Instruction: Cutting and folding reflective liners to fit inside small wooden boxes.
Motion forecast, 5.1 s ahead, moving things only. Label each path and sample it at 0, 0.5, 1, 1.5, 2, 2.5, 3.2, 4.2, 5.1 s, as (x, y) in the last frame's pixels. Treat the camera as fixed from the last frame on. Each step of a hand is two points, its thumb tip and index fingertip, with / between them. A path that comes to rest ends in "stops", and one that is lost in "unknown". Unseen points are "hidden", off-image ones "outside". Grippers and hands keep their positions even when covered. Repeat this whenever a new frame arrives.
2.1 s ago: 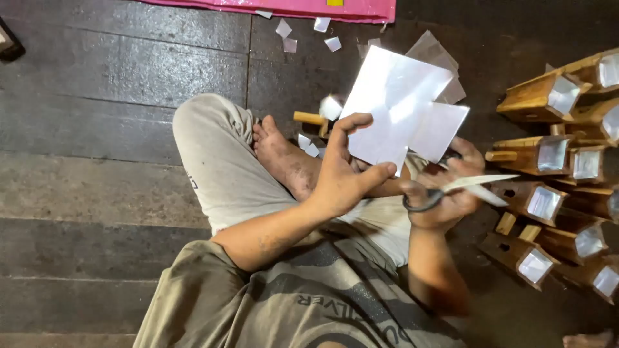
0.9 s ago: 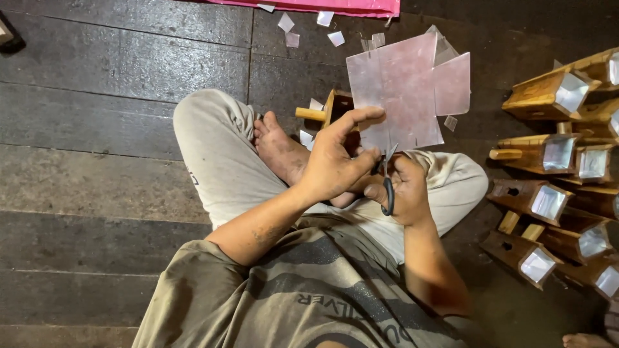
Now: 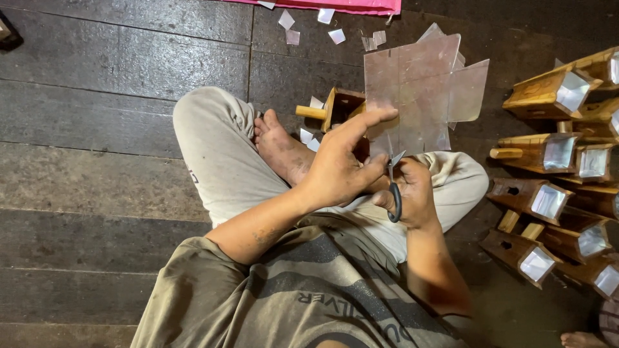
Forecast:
reflective metal liner sheet: (410, 97) (414, 95) (416, 96) (413, 94) (382, 87) (384, 96) (387, 98) (388, 98) (387, 117)
black-handled scissors: (393, 181) (394, 179) (395, 175) (395, 174) (386, 189) (392, 175) (392, 176) (393, 171) (439, 167)
left hand: (384, 156)/(396, 111) (387, 159)/(401, 114) (385, 159)/(399, 116) (386, 161)/(397, 114) (391, 133)/(389, 116) (391, 141)/(390, 115) (393, 144)/(391, 119) (389, 145)/(389, 118) (379, 164)/(360, 125)
right hand: (369, 200)/(376, 177) (366, 202)/(375, 179) (364, 201)/(378, 179) (361, 198)/(378, 179) (360, 217)/(363, 182) (366, 199)/(373, 171) (366, 195)/(373, 173) (362, 194)/(376, 169) (393, 156)/(429, 146)

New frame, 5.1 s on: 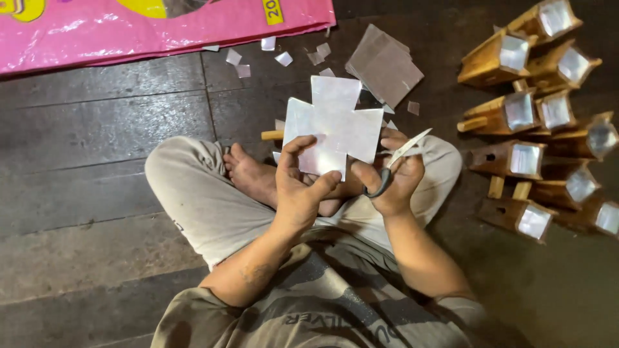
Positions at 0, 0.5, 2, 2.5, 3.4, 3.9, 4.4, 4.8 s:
reflective metal liner sheet: (332, 128) (343, 121) (347, 112) (350, 113) (352, 110) (327, 105) stops
black-handled scissors: (391, 164) (397, 159) (351, 185) (349, 186) (353, 184) (347, 196) (348, 187) (350, 184)
left hand: (335, 173)/(310, 141) (320, 165)/(314, 138) (331, 163)/(324, 136) (332, 164)/(324, 134) (334, 164)/(323, 137) (312, 149)/(315, 132) (330, 154)/(320, 130) (333, 155)/(322, 130)
right hand: (345, 163)/(378, 146) (367, 156)/(386, 131) (328, 207)/(339, 187) (319, 211)/(336, 186) (327, 208)/(339, 189) (326, 233)/(328, 194) (328, 218)/(328, 181) (327, 210)/(326, 169)

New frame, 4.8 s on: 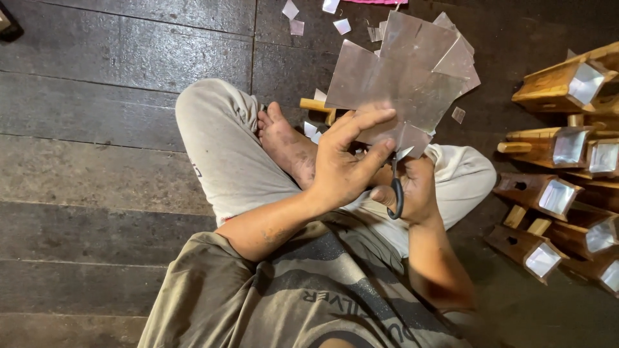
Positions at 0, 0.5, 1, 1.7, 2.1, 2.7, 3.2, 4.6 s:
reflective metal liner sheet: (402, 85) (403, 86) (408, 86) (409, 86) (411, 86) (395, 88) (392, 108) (302, 76)
black-handled scissors: (396, 175) (396, 174) (400, 175) (398, 176) (397, 173) (394, 169) (442, 151) (404, 117)
left hand: (395, 141)/(395, 111) (399, 141)/(398, 112) (399, 144)/(401, 114) (401, 145)/(402, 113) (399, 149)/(401, 118) (385, 142)/(374, 101) (386, 155)/(372, 123) (281, 105)/(253, 95)
right hand: (365, 196)/(371, 153) (370, 196)/(375, 154) (377, 197)/(380, 165) (371, 201)/(383, 171) (370, 200)/(383, 173) (358, 187)/(381, 163) (394, 149)/(427, 130) (401, 139)/(406, 102)

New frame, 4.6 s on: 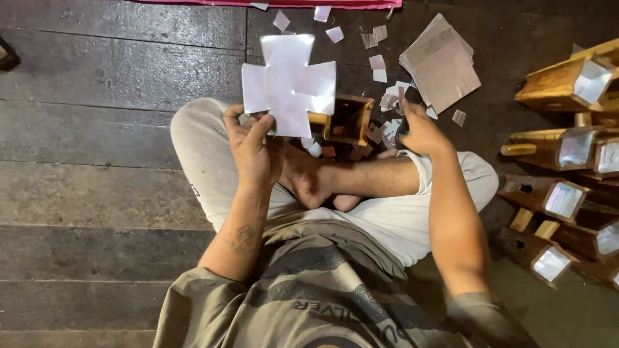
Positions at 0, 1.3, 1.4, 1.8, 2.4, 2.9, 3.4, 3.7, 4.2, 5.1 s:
reflective metal liner sheet: (288, 87) (263, 97) (264, 99) (278, 98) (266, 110) (286, 108) (301, 105) (312, 118) (342, 130) (360, 153)
black-handled scissors: (402, 118) (387, 128) (390, 123) (389, 123) (375, 105) stops
small dark wooden block: hidden hidden hidden hidden hidden hidden hidden (436, 130) (342, 143) (360, 163)
left hand: (268, 118)/(240, 108) (260, 126)/(227, 118) (259, 126)/(227, 115) (272, 125)/(238, 108) (260, 134)/(229, 115) (273, 129)/(250, 116) (282, 126)/(263, 113) (288, 129)/(280, 113) (324, 143)/(314, 120) (349, 171)/(330, 128)
right hand: (400, 140)/(404, 102) (348, 158)/(369, 137) (366, 146)/(375, 141) (384, 141)/(384, 124) (389, 121)/(395, 111) (417, 146)/(422, 127) (413, 153)/(424, 137) (439, 126)/(445, 118) (348, 146)/(363, 129) (370, 167)/(407, 120)

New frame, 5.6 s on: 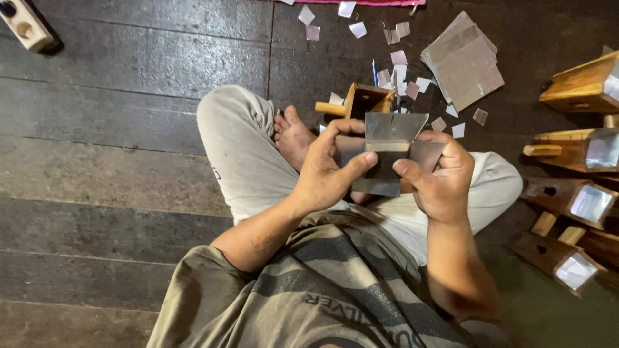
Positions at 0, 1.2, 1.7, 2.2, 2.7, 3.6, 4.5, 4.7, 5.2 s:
reflective metal liner sheet: (389, 153) (391, 157) (391, 162) (391, 162) (391, 163) (394, 170) (381, 182) (364, 179) (380, 142)
small dark wooden block: (387, 160) (388, 164) (390, 169) (390, 168) (391, 169) (390, 176) (379, 191) (362, 186) (383, 147)
left hand: (374, 158)/(366, 131) (379, 164)/(368, 115) (382, 173)/(378, 130) (385, 165)/(381, 134) (381, 168)/(377, 141) (382, 173)/(378, 148) (373, 176)/(369, 167) (360, 168)/(364, 157) (384, 162)/(360, 106)
right hand: (384, 165)/(412, 140) (394, 169)/(420, 152) (398, 169)/(421, 152) (400, 170)/(422, 153) (402, 175)/(423, 157) (401, 178)/(419, 157) (392, 182)/(408, 174) (368, 197)/(376, 162) (391, 155)/(410, 146)

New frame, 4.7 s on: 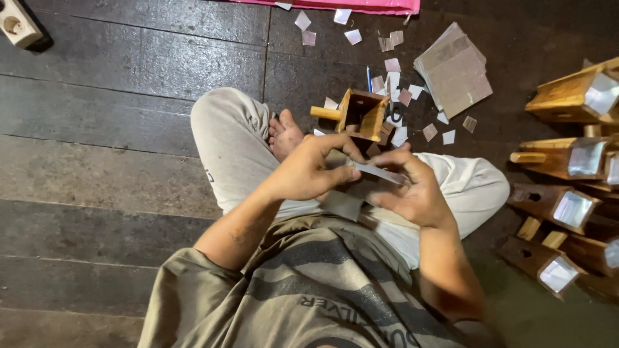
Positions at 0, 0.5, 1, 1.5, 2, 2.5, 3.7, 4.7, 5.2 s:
reflective metal liner sheet: (360, 182) (375, 146) (384, 154) (384, 160) (386, 165) (386, 167) (384, 157) (391, 162) (394, 162)
small dark wooden block: (358, 189) (378, 151) (384, 157) (385, 163) (385, 168) (384, 170) (393, 161) stops
left hand: (356, 171)/(361, 160) (380, 165)/(357, 111) (385, 173)/(377, 132) (384, 176)/(380, 143) (381, 175)/(377, 152) (381, 178)/(384, 149) (376, 168)/(370, 113) (390, 171)/(383, 151) (391, 173)/(383, 153)
right hand: (363, 200)/(371, 165) (386, 159)/(404, 151) (386, 164)/(410, 137) (388, 170)/(411, 144) (386, 174)/(410, 151) (388, 176)/(410, 152) (400, 166)/(422, 161) (394, 160)/(419, 150) (392, 164)/(419, 150)

